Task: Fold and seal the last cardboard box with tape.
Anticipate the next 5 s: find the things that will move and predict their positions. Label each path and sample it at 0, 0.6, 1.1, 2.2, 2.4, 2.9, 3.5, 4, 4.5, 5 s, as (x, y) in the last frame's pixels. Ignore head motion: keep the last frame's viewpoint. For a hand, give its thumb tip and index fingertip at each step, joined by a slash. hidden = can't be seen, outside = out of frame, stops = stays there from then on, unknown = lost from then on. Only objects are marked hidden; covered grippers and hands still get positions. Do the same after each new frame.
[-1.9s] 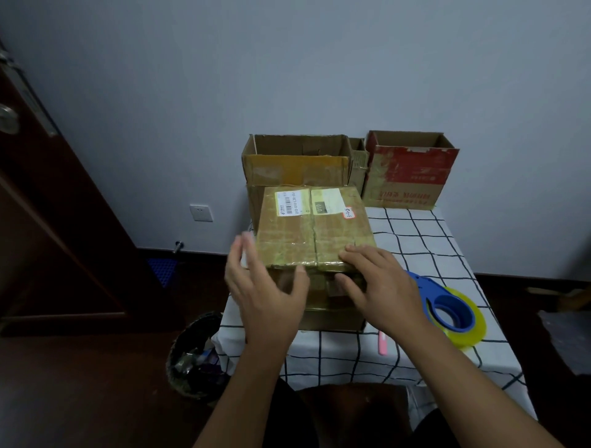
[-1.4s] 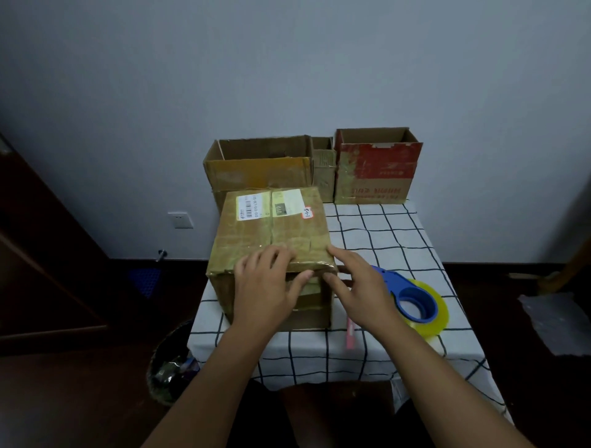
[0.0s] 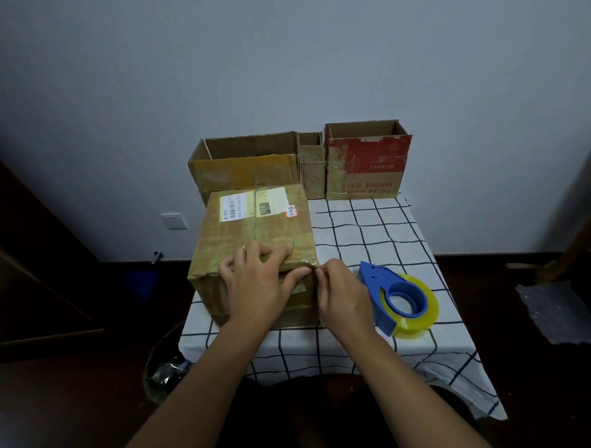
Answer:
taped brown cardboard box with white labels: (256, 253) (255, 253) (256, 254) (247, 274) (244, 277) (245, 269) (243, 263) (258, 259) (262, 250) (259, 264)
left hand: (302, 265)/(285, 249) (301, 266)/(285, 249) (301, 267)/(286, 248) (253, 307)/(251, 275) (256, 321)/(211, 285) (193, 264)/(187, 234) (276, 289)/(232, 282) (211, 256)/(200, 232) (222, 277)/(220, 255) (231, 275)/(218, 248)
right hand: (318, 270)/(322, 280) (321, 270)/(322, 264) (318, 274)/(318, 272) (290, 218)/(320, 196) (291, 227)/(306, 209) (276, 270)/(303, 273) (282, 211)/(294, 193) (292, 270)/(316, 259) (307, 274)/(308, 251) (333, 285)/(348, 244)

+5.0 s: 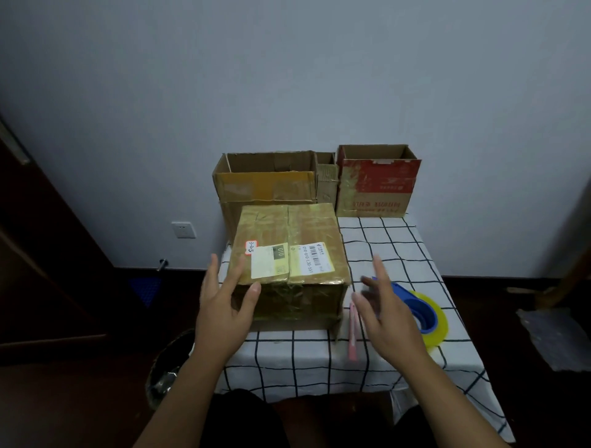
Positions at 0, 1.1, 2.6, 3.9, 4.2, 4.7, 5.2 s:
blue tape dispenser with yellow tape roll: (420, 315) (420, 256) (305, 253) (318, 248) (317, 250) (308, 255) (339, 267)
left hand: (258, 282)/(246, 256) (323, 227)/(336, 234) (269, 250)/(241, 210) (255, 221)/(256, 190) (252, 221)/(257, 211) (233, 223)/(240, 229) (210, 218)/(218, 219)
right hand: (354, 297)/(368, 259) (454, 257)/(436, 261) (314, 219)/(296, 200) (316, 231)/(302, 189) (317, 231)/(301, 193) (312, 237)/(290, 200) (335, 243)/(309, 211)

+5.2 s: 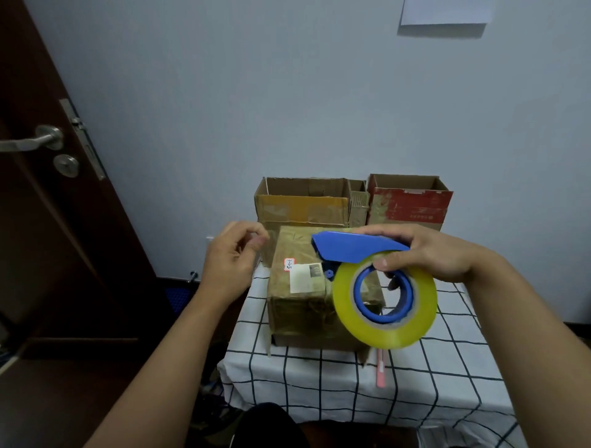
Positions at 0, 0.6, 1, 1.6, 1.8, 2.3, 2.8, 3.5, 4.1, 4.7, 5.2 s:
blue tape dispenser with yellow tape roll: (377, 287) (364, 271) (371, 273) (352, 276) (350, 278) (353, 286) (371, 280) (402, 286) (394, 288) (393, 287) (381, 288)
left hand: (260, 235)/(270, 236) (260, 255)/(270, 251) (258, 264)/(264, 259) (260, 258)/(251, 251) (257, 244)/(254, 232) (256, 227)/(263, 220) (273, 212)/(279, 205) (261, 274)/(261, 273) (263, 280)/(253, 279) (308, 312)/(284, 277) (301, 303)/(291, 270)
right hand: (374, 265)/(350, 235) (363, 264)/(338, 217) (370, 266)/(348, 218) (346, 270)/(325, 230) (346, 281)/(325, 240) (332, 286)/(315, 240) (347, 288)/(345, 228) (374, 286)/(343, 249) (363, 288)/(335, 255) (363, 283)/(335, 251) (355, 285)/(330, 250)

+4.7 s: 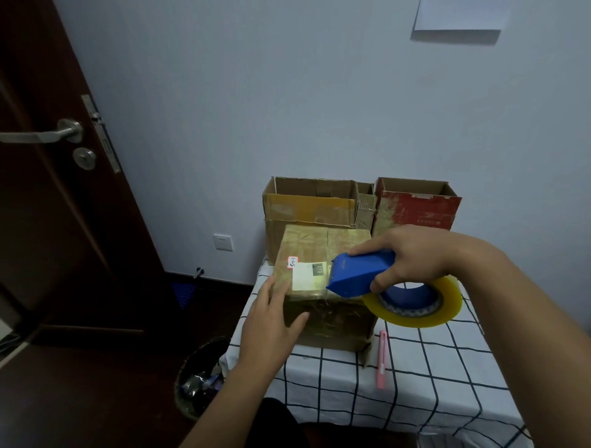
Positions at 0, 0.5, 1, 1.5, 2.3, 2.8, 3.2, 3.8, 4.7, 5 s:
taped brown cardboard box with white labels: (323, 288) (313, 284) (321, 280) (323, 278) (310, 282) (317, 282) (312, 280) (317, 280) stops
blue tape dispenser with yellow tape roll: (396, 287) (385, 287) (441, 293) (430, 307) (416, 320) (453, 335) (460, 342) (460, 347) (455, 360) (455, 360)
left hand: (311, 309)/(289, 273) (304, 300)/(296, 267) (302, 312)/(308, 281) (325, 323)/(326, 284) (354, 319)/(358, 286) (359, 318)/(364, 288) (352, 316)/(361, 286) (362, 322)/(376, 300) (363, 312)/(370, 282) (362, 312)/(371, 284)
right hand: (366, 282)/(340, 249) (359, 283)/(335, 248) (423, 294)/(402, 254) (418, 312)/(397, 271) (412, 330)/(396, 281) (437, 341)/(405, 301) (434, 321)/(425, 298) (424, 343)/(430, 314) (370, 319)/(368, 310) (391, 317)/(397, 304)

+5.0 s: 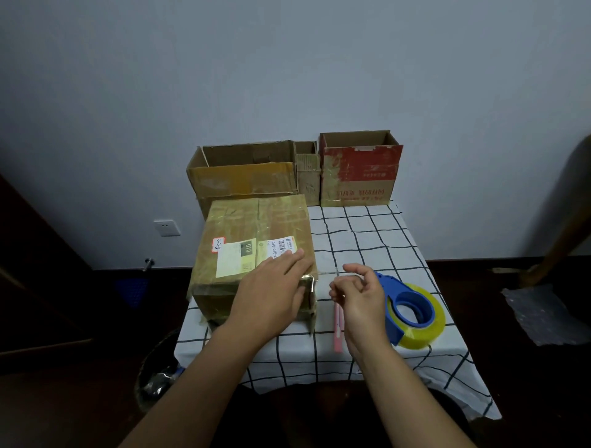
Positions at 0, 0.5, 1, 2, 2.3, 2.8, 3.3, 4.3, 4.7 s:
left hand: (305, 286)/(312, 254) (303, 293)/(313, 247) (200, 274)/(173, 236) (238, 283)/(196, 272) (250, 280)/(197, 270) (240, 285)/(196, 274) (200, 292)/(196, 278) (194, 300)/(198, 289) (201, 296)/(198, 292)
right hand: (337, 283)/(341, 270) (321, 296)/(320, 279) (293, 312)/(299, 271) (274, 284)/(303, 259) (268, 284)/(304, 258) (274, 287)/(302, 258) (278, 286)/(302, 257) (279, 288)/(302, 258) (283, 287)/(303, 259)

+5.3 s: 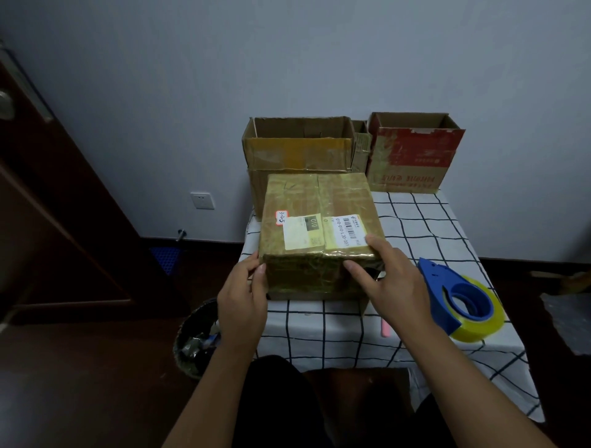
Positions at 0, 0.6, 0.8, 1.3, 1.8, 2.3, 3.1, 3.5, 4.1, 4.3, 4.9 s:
taped brown cardboard box with white labels: (318, 236) (315, 237) (319, 237) (322, 232) (327, 231) (326, 230) (326, 232) (323, 235) (321, 237) (321, 237) (323, 209)
left hand: (259, 267)/(260, 258) (257, 264)/(261, 266) (278, 271)/(249, 243) (383, 257)/(364, 240) (384, 259)/(363, 242) (370, 259)/(367, 234) (375, 260)/(369, 239) (371, 259)/(368, 222) (268, 265)/(265, 231) (264, 265)/(262, 229) (266, 219)/(252, 196)
right hand: (349, 265)/(367, 238) (349, 269)/(363, 237) (369, 275)/(384, 228) (381, 278)/(378, 265) (393, 278)/(377, 259) (383, 268)/(382, 254) (379, 263)/(385, 270) (378, 262)/(384, 266) (378, 263)/(386, 274) (378, 264)/(385, 277) (383, 222)/(374, 215)

